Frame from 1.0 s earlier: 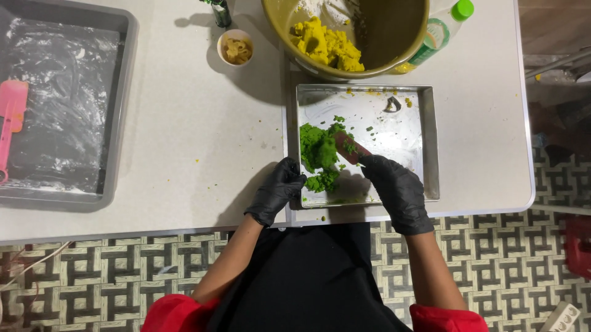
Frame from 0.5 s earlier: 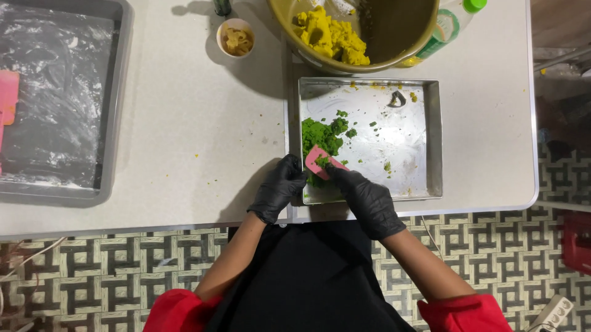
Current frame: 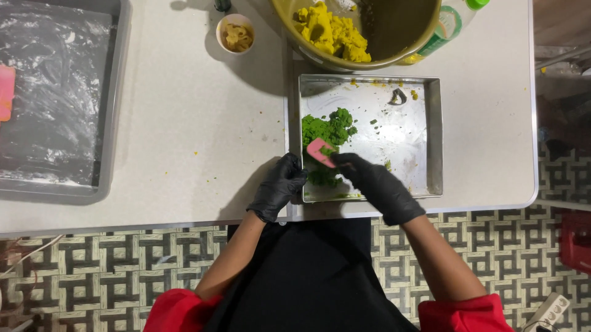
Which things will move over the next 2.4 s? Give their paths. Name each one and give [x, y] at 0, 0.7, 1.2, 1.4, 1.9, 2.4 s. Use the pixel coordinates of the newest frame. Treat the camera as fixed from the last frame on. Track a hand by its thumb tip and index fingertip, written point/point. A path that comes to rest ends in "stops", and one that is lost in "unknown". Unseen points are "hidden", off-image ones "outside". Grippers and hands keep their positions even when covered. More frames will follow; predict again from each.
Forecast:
pink spatula: [327, 155] [327, 148] [375, 114] [347, 114] [326, 146] [351, 134]
right hand: [346, 171]/[337, 156] [342, 165]/[334, 152] [386, 128]/[384, 125] [359, 125]/[353, 119] [336, 169]/[328, 149] [360, 151]/[356, 144]

